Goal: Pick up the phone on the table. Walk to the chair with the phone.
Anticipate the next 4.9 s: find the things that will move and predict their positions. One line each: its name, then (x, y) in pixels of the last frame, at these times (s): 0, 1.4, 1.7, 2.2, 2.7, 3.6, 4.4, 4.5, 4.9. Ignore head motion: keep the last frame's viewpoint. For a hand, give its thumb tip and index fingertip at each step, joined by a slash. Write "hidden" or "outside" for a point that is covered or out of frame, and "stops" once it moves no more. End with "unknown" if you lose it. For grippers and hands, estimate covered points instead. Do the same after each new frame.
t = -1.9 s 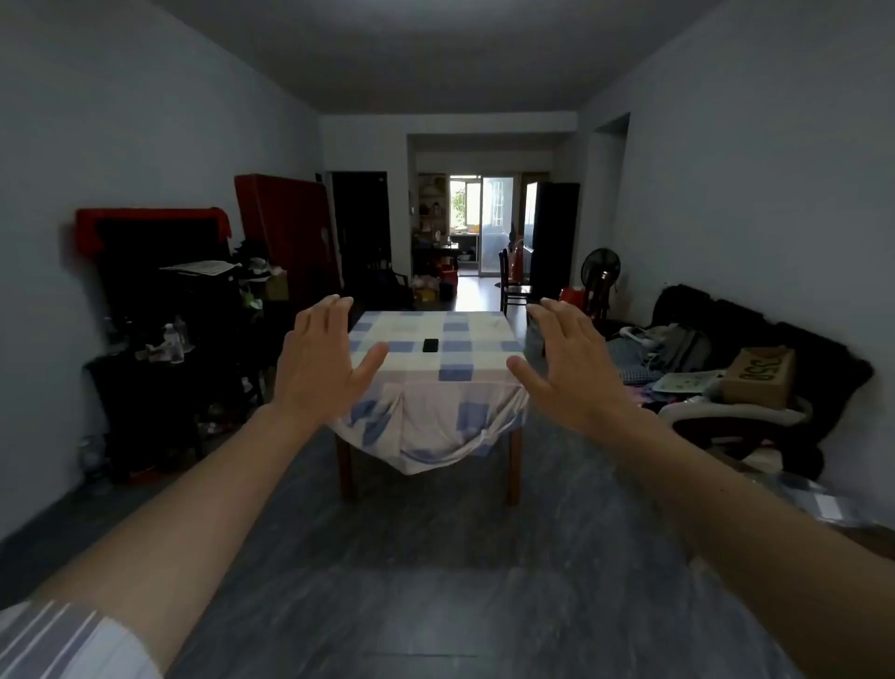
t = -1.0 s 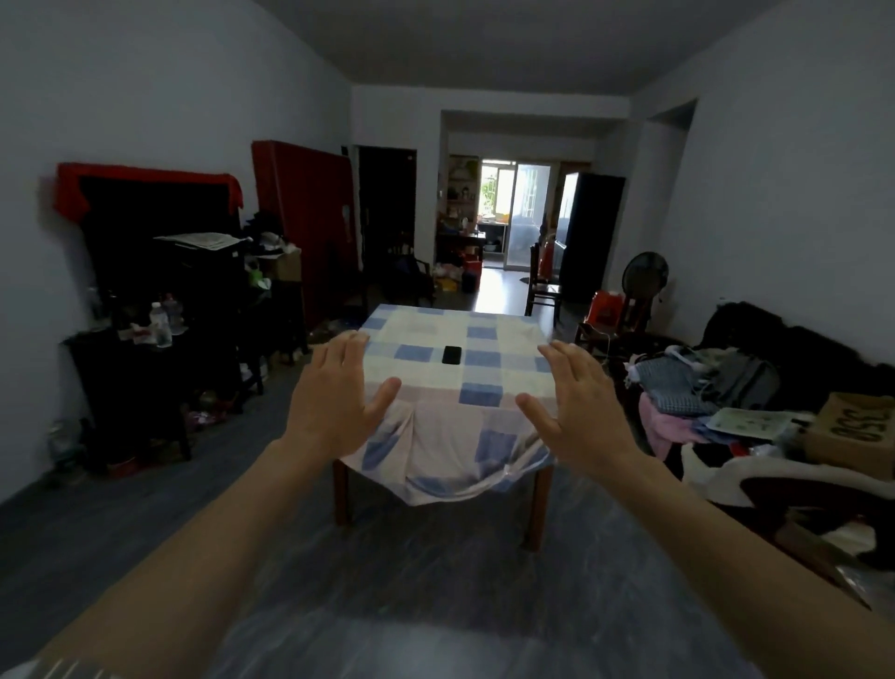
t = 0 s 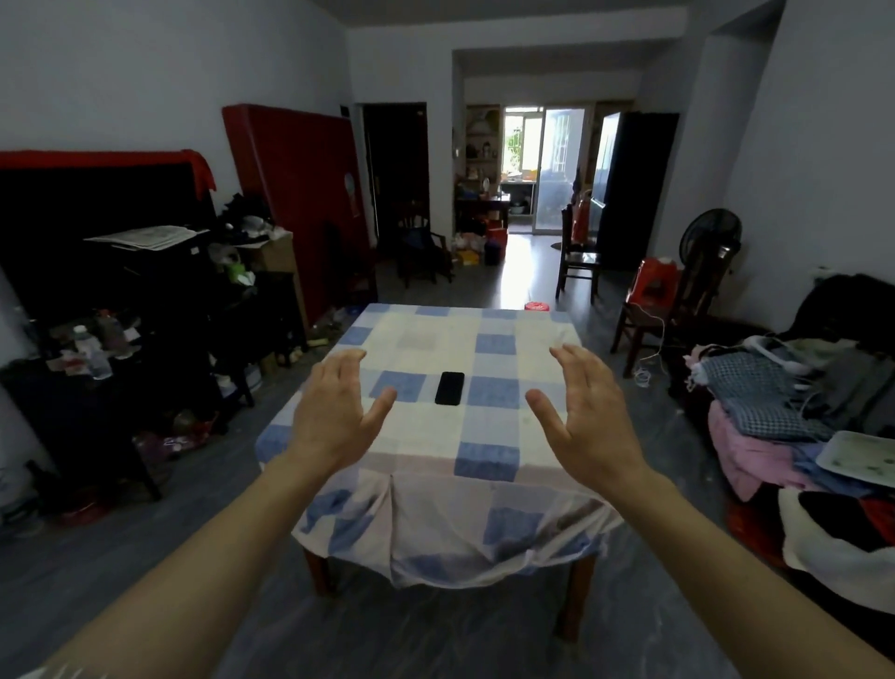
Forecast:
black smartphone: (449, 388) (449, 388) (449, 388) (449, 388) (451, 391) (452, 381) (474, 316) (476, 310) (474, 301)
left hand: (390, 385)/(359, 353) (441, 335)/(428, 327) (438, 349)/(427, 344) (437, 360)/(429, 362) (432, 359)/(424, 359) (422, 354)/(414, 353) (444, 297)/(440, 288) (443, 291)/(438, 280) (430, 291)/(422, 276)
right hand: (531, 390)/(554, 349) (481, 328)/(494, 322) (475, 348)/(489, 345) (459, 380)/(466, 387) (455, 384)/(468, 388) (463, 379)/(462, 380) (486, 317)/(482, 317) (488, 311)/(484, 311) (487, 301)/(484, 301)

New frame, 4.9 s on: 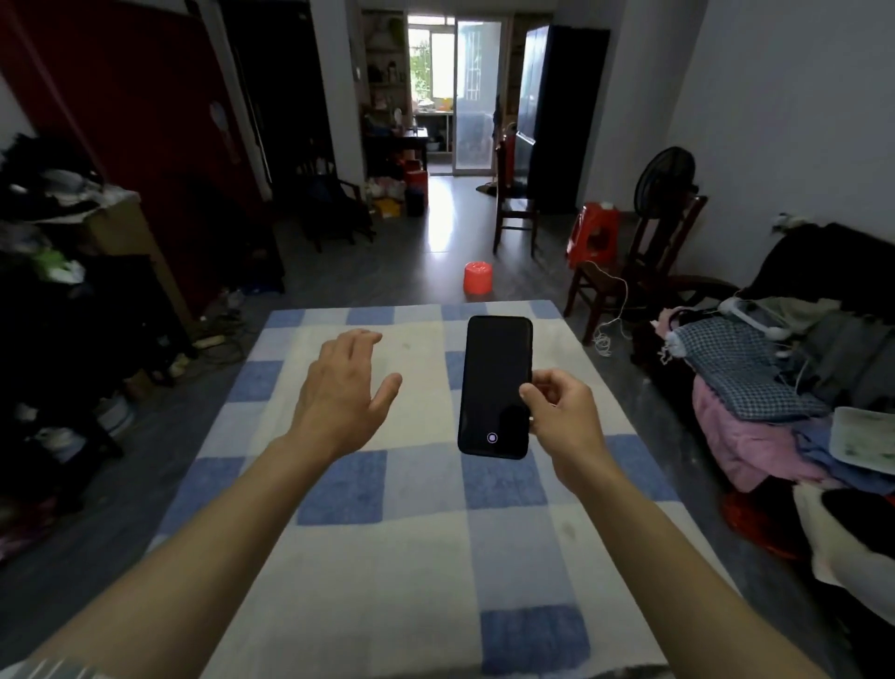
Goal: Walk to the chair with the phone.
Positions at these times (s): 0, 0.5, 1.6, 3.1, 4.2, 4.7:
black smartphone: (496, 386) (286, 412) (27, 329) (205, 175) (374, 165) (441, 162)
left hand: (399, 373)/(376, 336) (150, 409)/(123, 363) outside (178, 174)/(179, 163) (367, 162)/(373, 155) (433, 160)/(440, 154)
right hand: (525, 387)/(517, 387) (317, 410)/(305, 414) (46, 325)/(37, 326) (214, 178)/(209, 176) (379, 170)/(377, 167) (444, 165)/(444, 165)

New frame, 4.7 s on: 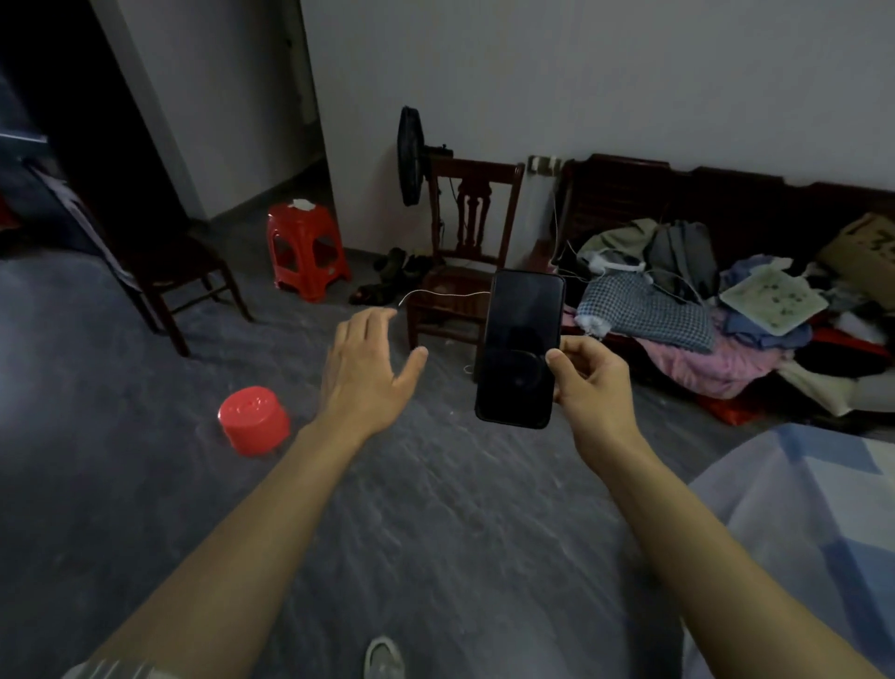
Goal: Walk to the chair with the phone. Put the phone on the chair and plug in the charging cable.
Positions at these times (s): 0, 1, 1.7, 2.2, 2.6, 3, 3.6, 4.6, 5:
black smartphone: (519, 349) (475, 188) (462, 164) (473, 174) (468, 214) (464, 253) (461, 278) (458, 288) (455, 284)
left hand: (420, 349)/(390, 315) (430, 188)/(422, 175) (426, 162)/(425, 154) (434, 165)/(432, 159) (440, 200)/(437, 193) (445, 243)/(443, 236) (447, 264)/(445, 257) (440, 266)/(441, 260) (435, 264)/(434, 258)
right hand: (551, 353)/(540, 351) (486, 186)/(481, 184) (469, 160)/(466, 161) (479, 170)/(476, 168) (474, 209)/(472, 208) (469, 250)/(466, 248) (467, 276)/(462, 275) (463, 283)/(464, 287) (460, 279)/(462, 282)

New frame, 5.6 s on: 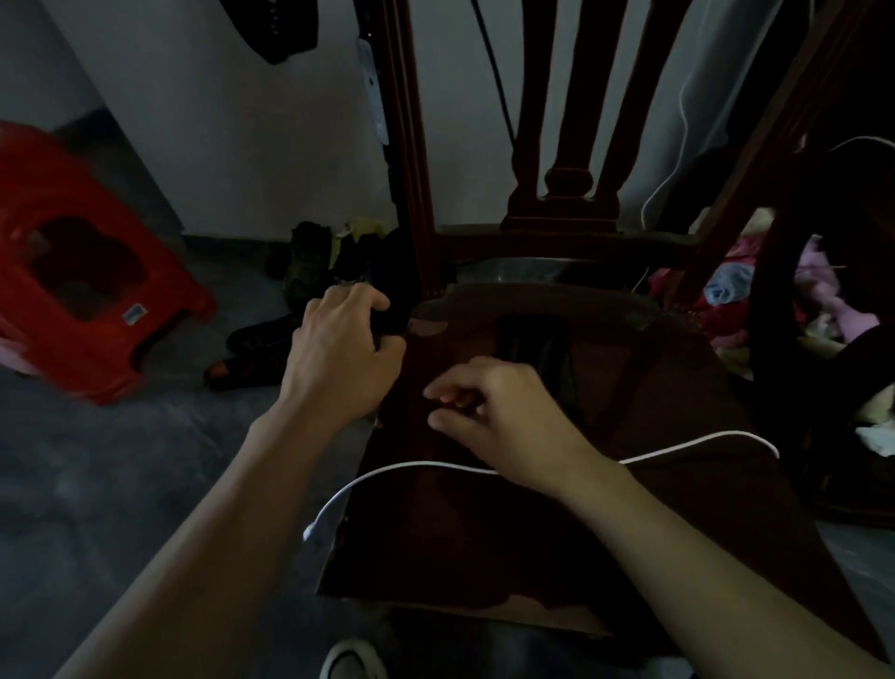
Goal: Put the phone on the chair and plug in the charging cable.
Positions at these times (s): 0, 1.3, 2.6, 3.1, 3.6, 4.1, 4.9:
black smartphone: (536, 357) (536, 357) (548, 414) (551, 411) (554, 406) (555, 404) (565, 400)
white charging cable: (632, 459) (583, 415) (733, 511) (717, 500) (716, 499) (718, 499) (729, 499)
left hand: (390, 333)/(381, 298) (496, 383)/(516, 387) (515, 427)/(599, 406) (514, 429)/(598, 409) (519, 430)/(603, 404) (521, 426)/(605, 402) (526, 426)/(612, 399)
right hand: (429, 418)/(422, 392) (596, 432)/(602, 434) (583, 448)/(583, 452) (561, 448)/(566, 448) (562, 454)/(566, 456) (563, 451)/(569, 456) (576, 440)/(580, 442)

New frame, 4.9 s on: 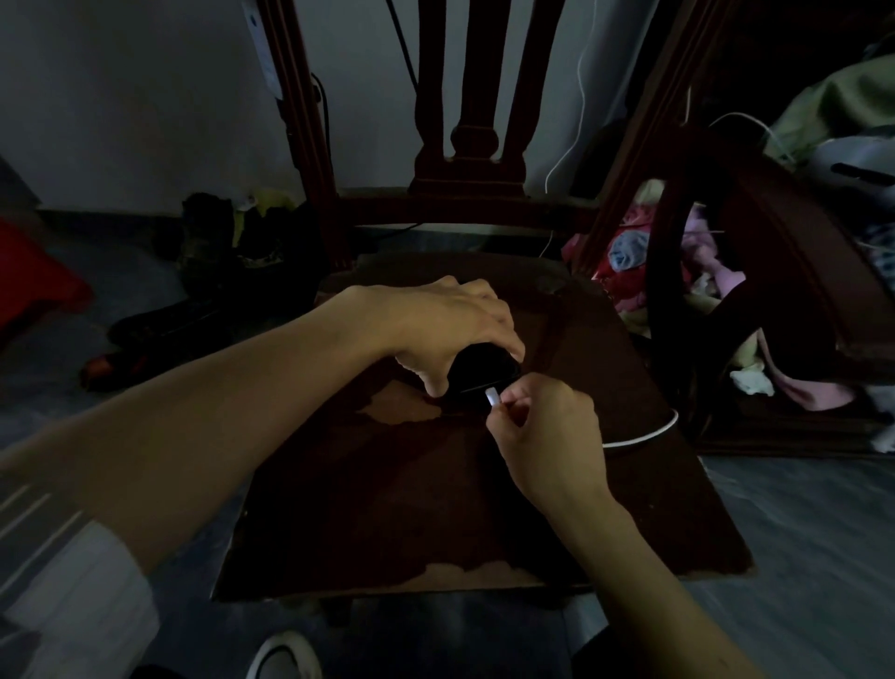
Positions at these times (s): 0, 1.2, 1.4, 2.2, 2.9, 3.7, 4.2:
black smartphone: (480, 364) (474, 367) (478, 366) (470, 375) (457, 336) (469, 341) (468, 343)
white charging cable: (628, 442) (616, 438) (619, 436) (618, 430) (527, 450) stops
left hand: (443, 394)/(525, 359) (438, 399)/(515, 365) (443, 399)/(519, 363) (435, 393)/(516, 363) (429, 363)/(441, 334) (439, 378)/(426, 316) (440, 375)/(424, 318)
right hand: (491, 403)/(495, 404) (475, 397)/(487, 401) (483, 393)/(496, 394) (466, 398)/(486, 407) (498, 380)/(484, 354) (518, 386)/(501, 350) (514, 384)/(499, 352)

